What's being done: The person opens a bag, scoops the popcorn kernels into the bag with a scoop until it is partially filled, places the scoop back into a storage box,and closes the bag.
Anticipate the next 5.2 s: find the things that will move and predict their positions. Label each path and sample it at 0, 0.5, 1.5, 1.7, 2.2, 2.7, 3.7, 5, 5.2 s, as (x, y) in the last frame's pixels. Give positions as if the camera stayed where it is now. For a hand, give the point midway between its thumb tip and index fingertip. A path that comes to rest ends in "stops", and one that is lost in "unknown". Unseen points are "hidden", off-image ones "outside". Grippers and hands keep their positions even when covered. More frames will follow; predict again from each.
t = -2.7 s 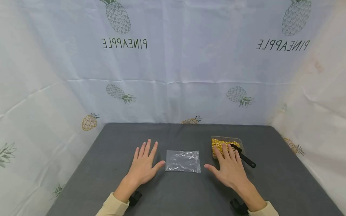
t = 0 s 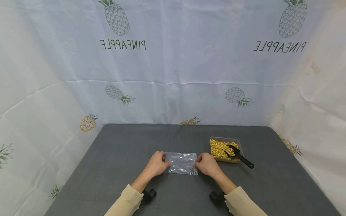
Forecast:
clear plastic zip bag: (181, 163) (179, 165) (181, 163) (182, 162) (181, 155) (190, 151) (191, 156) stops
left hand: (168, 160) (167, 161) (174, 162) (176, 161) (185, 155) (193, 154) (191, 148) (186, 149) (186, 149)
right hand: (196, 166) (195, 166) (192, 159) (191, 158) (191, 154) (190, 150) (193, 145) (194, 149) (195, 149)

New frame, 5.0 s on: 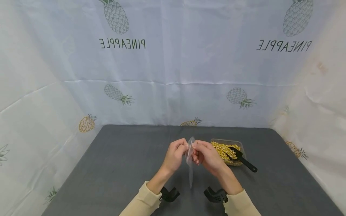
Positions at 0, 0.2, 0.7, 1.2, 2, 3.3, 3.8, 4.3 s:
left hand: (186, 151) (186, 151) (185, 150) (185, 150) (182, 150) (200, 151) (200, 155) (200, 155)
right hand: (195, 151) (195, 152) (197, 151) (200, 151) (205, 153) (200, 152) stops

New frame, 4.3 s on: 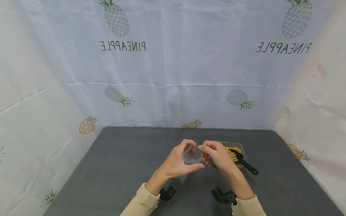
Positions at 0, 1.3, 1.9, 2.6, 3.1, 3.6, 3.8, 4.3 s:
black plastic scoop: (242, 161) (242, 161) (242, 161) (242, 161) (242, 161) (239, 154) stops
right hand: (203, 153) (201, 152) (205, 159) (219, 161) (231, 161) (242, 164) (244, 165) (248, 164)

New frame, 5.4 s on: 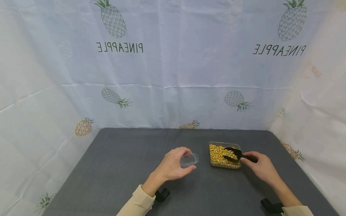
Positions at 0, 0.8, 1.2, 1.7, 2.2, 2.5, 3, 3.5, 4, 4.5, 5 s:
black plastic scoop: (239, 155) (239, 154) (237, 153) (230, 153) (221, 153) (217, 154) (209, 154) (204, 156) (205, 156) (206, 159) (203, 159)
right hand: (243, 159) (245, 157) (242, 156) (236, 155) (227, 155) (223, 156) (215, 156) (210, 156) (210, 156) (210, 159) (208, 159)

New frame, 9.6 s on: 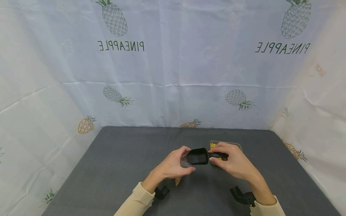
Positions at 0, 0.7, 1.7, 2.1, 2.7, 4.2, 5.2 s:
black plastic scoop: (205, 156) (207, 155) (221, 156) (228, 155) (241, 152) (239, 156) (234, 156)
right hand: (209, 159) (212, 156) (228, 157) (236, 157) (248, 154) (245, 159) (237, 158)

